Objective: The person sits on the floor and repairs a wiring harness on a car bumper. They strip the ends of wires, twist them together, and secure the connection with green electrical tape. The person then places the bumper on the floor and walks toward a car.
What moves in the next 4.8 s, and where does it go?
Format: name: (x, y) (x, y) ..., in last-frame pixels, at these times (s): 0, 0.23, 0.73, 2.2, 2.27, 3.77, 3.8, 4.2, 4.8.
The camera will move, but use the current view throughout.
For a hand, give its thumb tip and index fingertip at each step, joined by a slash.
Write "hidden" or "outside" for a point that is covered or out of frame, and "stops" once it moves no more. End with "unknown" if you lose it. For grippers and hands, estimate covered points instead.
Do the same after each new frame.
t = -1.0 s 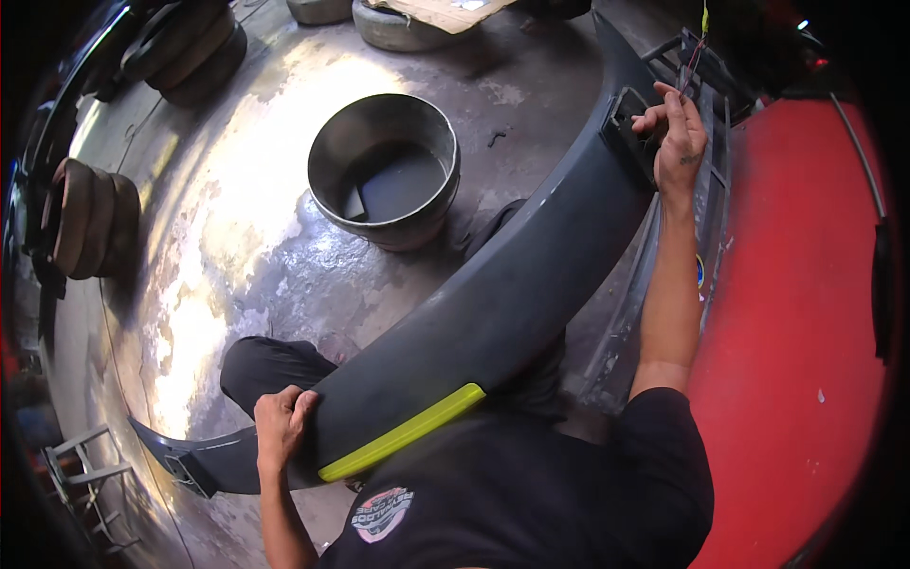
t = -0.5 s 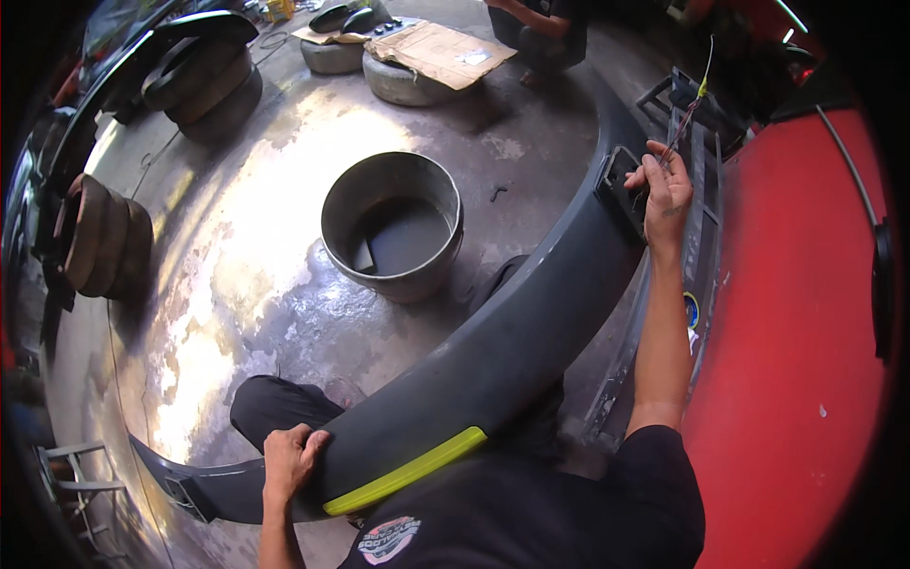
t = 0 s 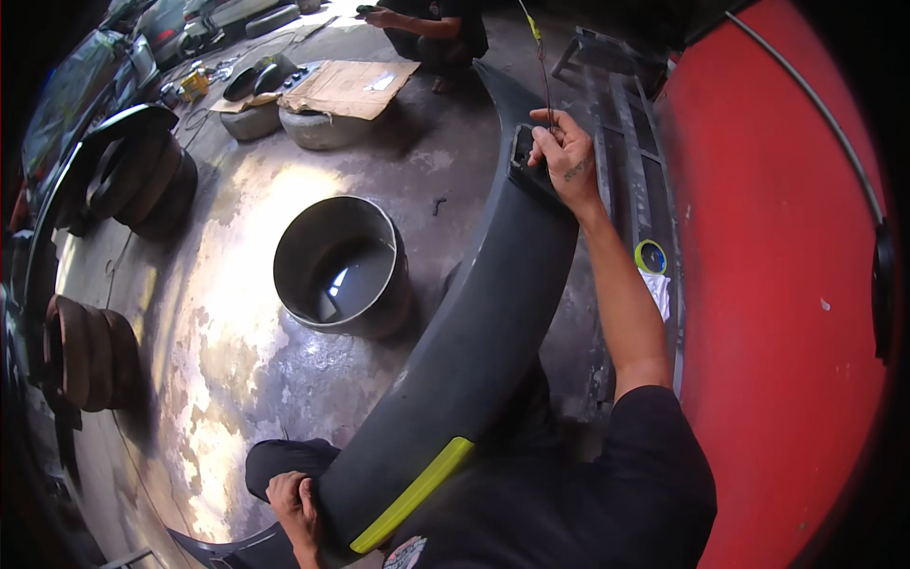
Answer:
dark grey car bumper panel with yellow-green taped strip: (438, 387) (442, 415) (428, 440) (365, 305) (364, 305) (355, 280) (350, 278) (332, 262) (327, 288)
thin white wire: hidden hidden hidden hidden hidden (169, 425) (169, 425) (169, 425) (182, 408)
left hand: (306, 480)/(304, 479) (312, 488)/(307, 482) (327, 472)/(324, 492) (291, 279)/(284, 303) (291, 284)/(283, 303) (275, 334)/(264, 331) (272, 347)/(260, 340) (275, 438)/(260, 427) (194, 427)/(195, 431)
right hand: (538, 130)/(531, 119) (543, 132)/(536, 118) (549, 126)/(542, 113) (473, 93)/(471, 71) (471, 101)/(474, 74) (490, 149)/(482, 132) (487, 149)/(479, 132) (480, 170)/(469, 154) (300, 335)/(273, 327)

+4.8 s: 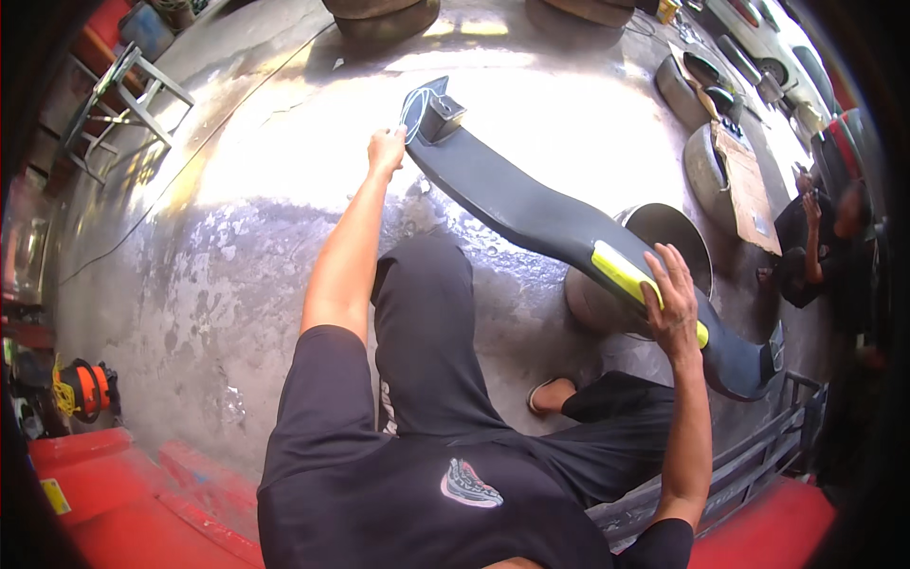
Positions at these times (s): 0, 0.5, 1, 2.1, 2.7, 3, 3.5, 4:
dark grey car bumper panel with yellow-green taped strip: (594, 239) (548, 239) (524, 234) (512, 229) (508, 230) (593, 249) stops
thin white wire: (414, 111) (398, 107) (389, 89) (365, 67) (362, 67) (348, 85) (410, 99) hidden
left hand: (405, 132)/(394, 132) (380, 113)/(382, 112) (357, 102)/(361, 98) (324, 62)/(329, 59) (300, 58)/(314, 57) (296, 97)/(309, 80) (326, 119)/(320, 86) (440, 297)/(451, 276)
right hand: (648, 284)/(651, 255) (423, 118)/(434, 88) (427, 92)/(421, 71) (423, 104)/(411, 86) (418, 102)/(408, 85) (449, 144)/(450, 105) (663, 323)/(668, 298) (661, 395)/(663, 380)

